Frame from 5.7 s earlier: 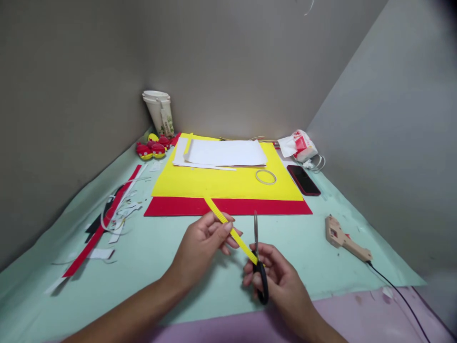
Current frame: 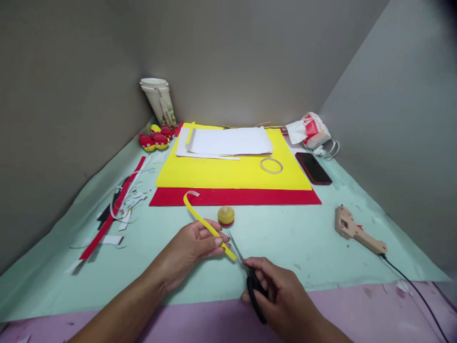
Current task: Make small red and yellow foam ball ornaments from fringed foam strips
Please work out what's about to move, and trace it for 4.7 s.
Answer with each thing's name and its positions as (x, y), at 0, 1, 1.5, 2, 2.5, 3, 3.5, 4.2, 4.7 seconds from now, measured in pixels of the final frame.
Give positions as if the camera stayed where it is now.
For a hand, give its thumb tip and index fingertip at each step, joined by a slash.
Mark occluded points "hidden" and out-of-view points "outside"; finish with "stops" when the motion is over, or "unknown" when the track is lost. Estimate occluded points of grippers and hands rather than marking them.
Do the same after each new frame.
yellow fringed foam strip: (206, 225) (204, 216) (210, 217) (210, 219) (210, 219) stops
black-handled scissors: (248, 273) (246, 272) (246, 270) (246, 271) (246, 270) (244, 268) stops
right hand: (249, 294)/(239, 269) (260, 298)/(244, 283) (258, 297)/(241, 278) (257, 298)/(240, 274) (255, 294)/(240, 271) (257, 298)/(242, 271) (251, 293)/(239, 270) (249, 290)/(239, 271) (250, 287)/(239, 270)

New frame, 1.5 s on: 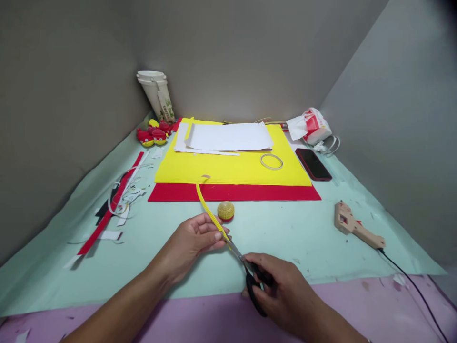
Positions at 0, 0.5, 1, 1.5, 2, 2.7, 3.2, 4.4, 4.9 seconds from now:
right hand: (258, 290)/(241, 272) (256, 292)/(239, 269) (254, 288)/(240, 265) (256, 292)/(241, 265) (251, 287)/(239, 265) (249, 284)/(239, 265) (250, 281)/(239, 264) (251, 283)/(240, 256) (248, 282)/(240, 258)

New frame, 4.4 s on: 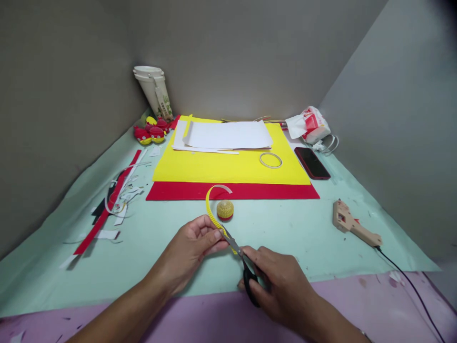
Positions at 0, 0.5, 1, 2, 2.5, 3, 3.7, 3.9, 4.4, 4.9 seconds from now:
left hand: (229, 230)/(223, 230) (228, 228)/(224, 229) (228, 230)/(226, 228) (229, 230)/(226, 227) (221, 221)/(218, 227) stops

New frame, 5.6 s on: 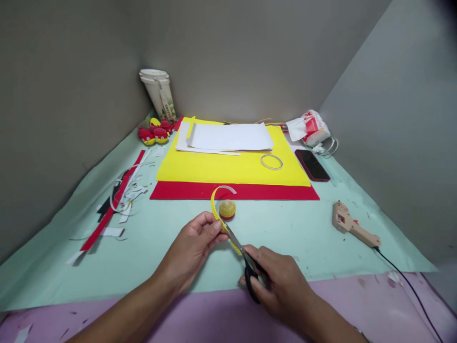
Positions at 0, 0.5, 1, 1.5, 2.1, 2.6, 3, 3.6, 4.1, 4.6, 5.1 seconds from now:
yellow fringed foam strip: (216, 215) (217, 216) (217, 215) (218, 217) (218, 217) (220, 218) (221, 218) (221, 222) (233, 233) (234, 248) (228, 241)
black-handled scissors: (244, 254) (242, 253) (244, 254) (243, 254) (243, 255) (244, 254) (245, 256) (252, 253) (265, 247) (249, 259) (247, 261)
left hand: (225, 222)/(222, 227) (227, 224)/(223, 230) (228, 224)/(224, 230) (231, 226)/(226, 232) (228, 225)/(224, 233) (230, 227)/(227, 234) (229, 227)/(228, 234) (230, 228)/(228, 233) (246, 253)/(241, 246) (242, 246)/(242, 240) (225, 228)/(229, 219)
right hand: (247, 277)/(240, 254) (246, 276)/(239, 253) (246, 279)/(240, 254) (247, 276)/(240, 254) (246, 275)/(240, 257) (246, 278)/(240, 259) (247, 280)/(241, 256) (248, 272)/(244, 248) (250, 265)/(254, 235) (240, 286)/(236, 253) (239, 293)/(236, 259)

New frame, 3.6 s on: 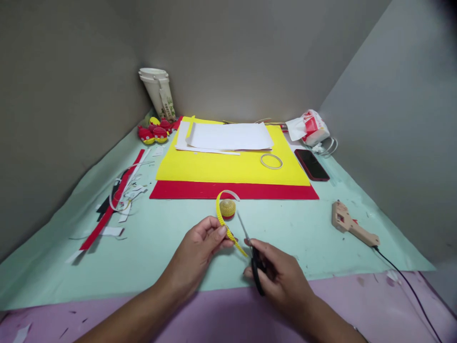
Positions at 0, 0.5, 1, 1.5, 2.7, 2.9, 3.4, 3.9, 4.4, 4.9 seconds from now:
yellow fringed foam strip: (221, 221) (233, 232) (235, 246) (228, 240) (227, 237) (226, 234) (223, 228) (224, 229) (224, 230) (235, 235)
black-handled scissors: (252, 252) (265, 246) (249, 258) (247, 260) (259, 253) (257, 256) (254, 269) (249, 264) (248, 261) (254, 257)
left hand: (231, 227)/(228, 232) (247, 251)/(242, 245) (242, 244)/(243, 239) (225, 227)/(229, 218) (235, 239)/(235, 244) (229, 232)/(230, 238) (229, 228)/(229, 229) (230, 231)/(228, 236) (230, 231)/(227, 237) (245, 253)/(243, 257)
right hand: (249, 271)/(244, 247) (250, 264)/(254, 234) (240, 284)/(236, 252) (240, 291)/(236, 258) (252, 266)/(245, 249) (252, 272)/(246, 255) (247, 295)/(243, 272) (247, 289)/(241, 270) (246, 283)/(240, 267) (245, 280)/(242, 253)

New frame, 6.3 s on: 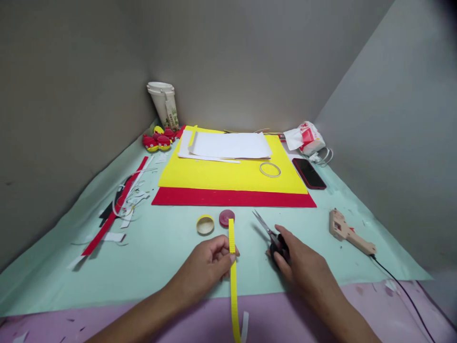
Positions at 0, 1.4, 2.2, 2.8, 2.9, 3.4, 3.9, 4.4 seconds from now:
yellow fringed foam strip: (233, 278) (237, 283) (236, 278) (236, 280) (236, 279) (235, 276) (226, 261) (235, 235)
black-handled scissors: (273, 240) (258, 246) (258, 246) (258, 246) (258, 246) (258, 246) (259, 241) (265, 242)
yellow foam half-ball: (205, 225) (205, 225) (205, 225) (193, 215) (195, 194) (215, 164) (211, 164) (211, 164)
red foam half-ball: (226, 218) (226, 218) (234, 173) stops
left hand: (240, 255)/(238, 264) (236, 270)/(231, 278) (235, 269)/(232, 276) (234, 271)/(231, 277) (234, 271)/(231, 277) (234, 268)/(232, 274) (224, 232)/(224, 235) (229, 208)/(227, 211)
right hand: (278, 253)/(273, 231) (229, 233)/(226, 198) (232, 178)/(236, 157) (195, 223)/(179, 197) (196, 200)/(189, 176) (213, 168)/(216, 149) (265, 240)/(259, 227) (277, 256)/(265, 235)

